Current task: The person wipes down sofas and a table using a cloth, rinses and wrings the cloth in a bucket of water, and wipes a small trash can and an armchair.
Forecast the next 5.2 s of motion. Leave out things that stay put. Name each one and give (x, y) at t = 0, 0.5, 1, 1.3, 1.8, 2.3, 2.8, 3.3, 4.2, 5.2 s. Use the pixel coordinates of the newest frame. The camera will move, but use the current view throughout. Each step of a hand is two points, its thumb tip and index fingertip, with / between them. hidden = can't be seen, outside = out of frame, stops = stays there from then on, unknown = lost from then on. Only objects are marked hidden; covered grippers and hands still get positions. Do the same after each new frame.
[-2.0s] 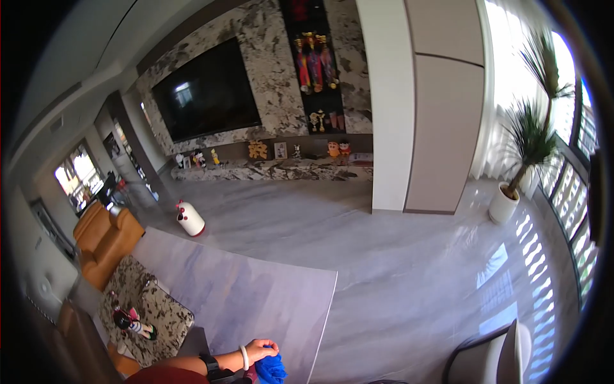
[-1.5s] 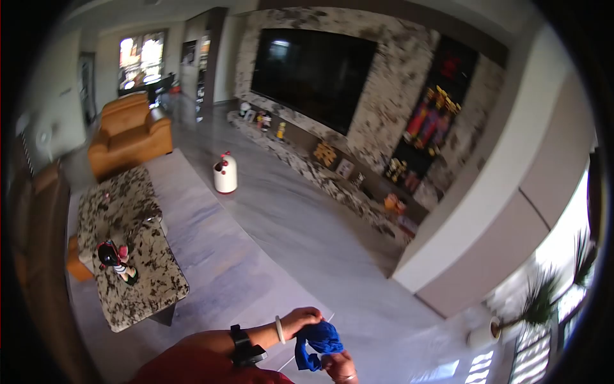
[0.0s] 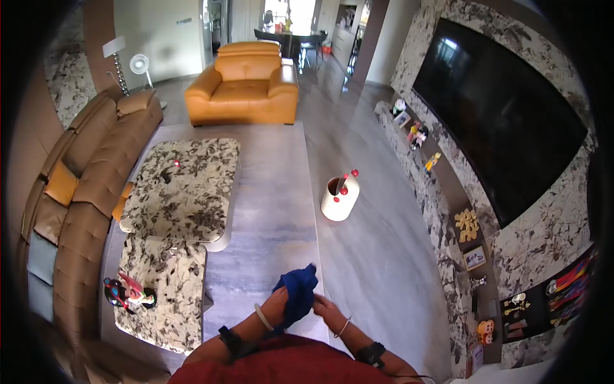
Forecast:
blue cloth: (297, 292) (320, 205) (315, 159) (307, 151) (292, 135) (289, 137) (375, 154) (370, 205) (357, 188) (357, 188)
left hand: (298, 292)/(306, 282) (298, 192)/(310, 194) (291, 165)/(291, 168) (283, 151)/(280, 156) (270, 135)/(269, 137) (307, 121)/(313, 128) (329, 136)/(331, 142) (337, 174)/(331, 177) (344, 182)/(342, 185) (341, 184)/(341, 187)
right hand: (312, 303)/(308, 295) (338, 210)/(333, 209) (336, 159)/(337, 157) (328, 152)/(330, 154) (316, 136)/(316, 137) (304, 152)/(302, 159) (376, 150)/(379, 157) (372, 203)/(377, 207) (346, 186)/(357, 186) (351, 187)/(357, 188)

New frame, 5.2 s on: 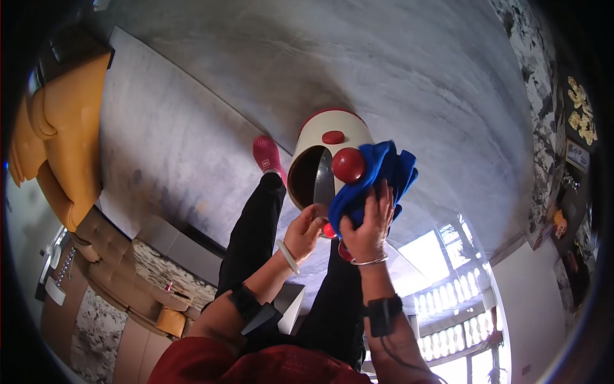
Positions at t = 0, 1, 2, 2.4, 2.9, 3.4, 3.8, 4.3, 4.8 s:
blue cloth: (376, 180) (356, 137) (365, 167) (437, 196) (371, 199) (377, 202) (365, 217) (367, 227) (417, 229)
left hand: (322, 218)/(327, 210) (331, 217)/(331, 206) (334, 207)/(336, 200) (335, 211)/(341, 206) (325, 199)/(334, 198) (311, 207)/(324, 211) (306, 199)/(323, 211) (311, 203)/(332, 213) (308, 211)/(307, 190)
right hand: (357, 206)/(374, 181) (360, 133)/(358, 134) (388, 206)/(385, 198) (482, 220)/(467, 197) (379, 226)/(373, 212) (366, 232)/(368, 217) (336, 249)/(342, 229) (329, 248)/(331, 238) (422, 236)/(419, 227)

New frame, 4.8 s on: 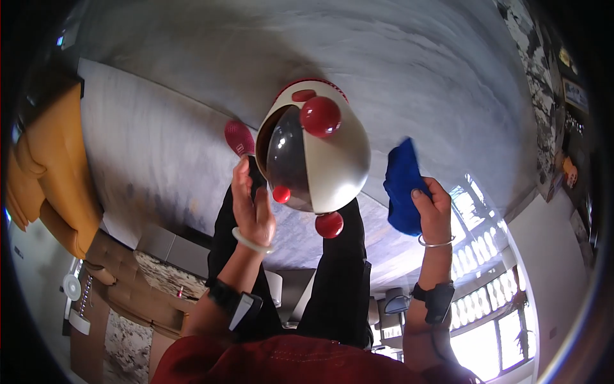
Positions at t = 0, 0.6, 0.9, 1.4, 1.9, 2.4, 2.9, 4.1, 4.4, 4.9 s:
blue cloth: (405, 186) (362, 136) (366, 115) (334, 87) (366, 145) (358, 131) (344, 135) (314, 231) (329, 209) (269, 181)
left hand: (264, 184)/(257, 161) (326, 201)/(328, 153) (330, 204)/(323, 160) (327, 207)/(320, 164) (322, 214)/(316, 173) (328, 209)/(314, 167) (328, 206)/(318, 168) (323, 244)/(322, 230) (332, 225)/(323, 214) (257, 189)/(267, 185)
right hand: (412, 194)/(408, 183) (358, 146)/(356, 138) (348, 137)/(344, 123) (328, 104)/(317, 98) (363, 171)/(360, 153) (352, 152)/(350, 141) (343, 147)/(338, 140) (360, 183)/(361, 159) (329, 181)/(334, 146) (321, 185)/(337, 145)

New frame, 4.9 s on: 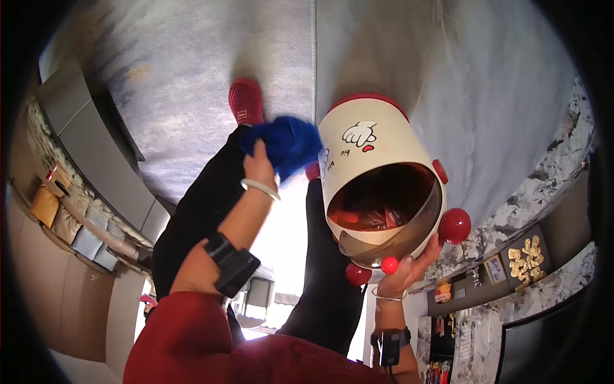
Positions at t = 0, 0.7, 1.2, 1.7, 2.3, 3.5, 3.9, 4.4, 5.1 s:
blue cloth: (284, 144) (370, 89) (410, 105) (377, 108) (349, 131) (316, 115) (313, 114) (313, 148) hidden
left hand: (263, 141)/(273, 142) (364, 129)/(360, 121) (435, 146)/(411, 139) (357, 148)/(355, 133) (349, 198)/(351, 173) (327, 155)/(332, 149) (319, 160)/(334, 161) (309, 189)/(328, 185) outside
right hand: (409, 257)/(435, 233) (401, 263)/(427, 242) (399, 262)/(420, 243) (381, 265)/(396, 240) (420, 265)/(438, 243) unknown

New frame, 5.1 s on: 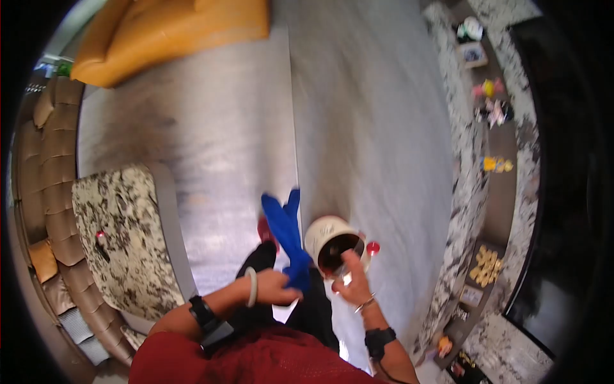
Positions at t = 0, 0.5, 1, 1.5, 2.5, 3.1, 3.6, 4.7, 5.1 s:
blue cloth: (290, 238) (232, 268) (343, 9) outside outside outside outside (203, 6) outside
left hand: (296, 297)/(282, 293) (178, 210)/(231, 217) (305, 21)/(321, 29) outside outside outside (214, 4)/(211, 12) (221, 7)/(217, 15) outside/(231, 3)
right hand: (338, 280)/(342, 258) (242, 295)/(213, 250) outside outside outside outside outside (206, 8)/(202, 15) outside

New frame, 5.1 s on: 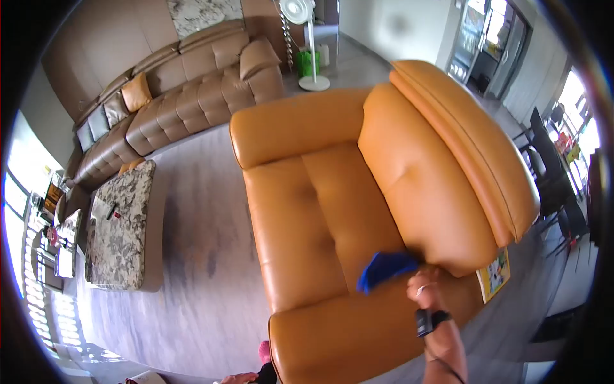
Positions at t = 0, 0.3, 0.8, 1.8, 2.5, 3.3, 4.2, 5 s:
blue cloth: (388, 269) (395, 244) (397, 243) (437, 268) (319, 300) (376, 339) (433, 336) (348, 382)
left hand: (259, 383)/(258, 374) outside/(268, 376) outside outside outside/(242, 383) (283, 382)/(276, 366) (288, 349)/(299, 339) (369, 354)/(386, 349)
right hand: (406, 288)/(407, 286) (384, 270)/(393, 256) (387, 254)/(396, 240) (425, 278)/(428, 268) (322, 313)/(316, 305) (395, 347)/(393, 341) (416, 348)/(427, 343) outside/(340, 383)

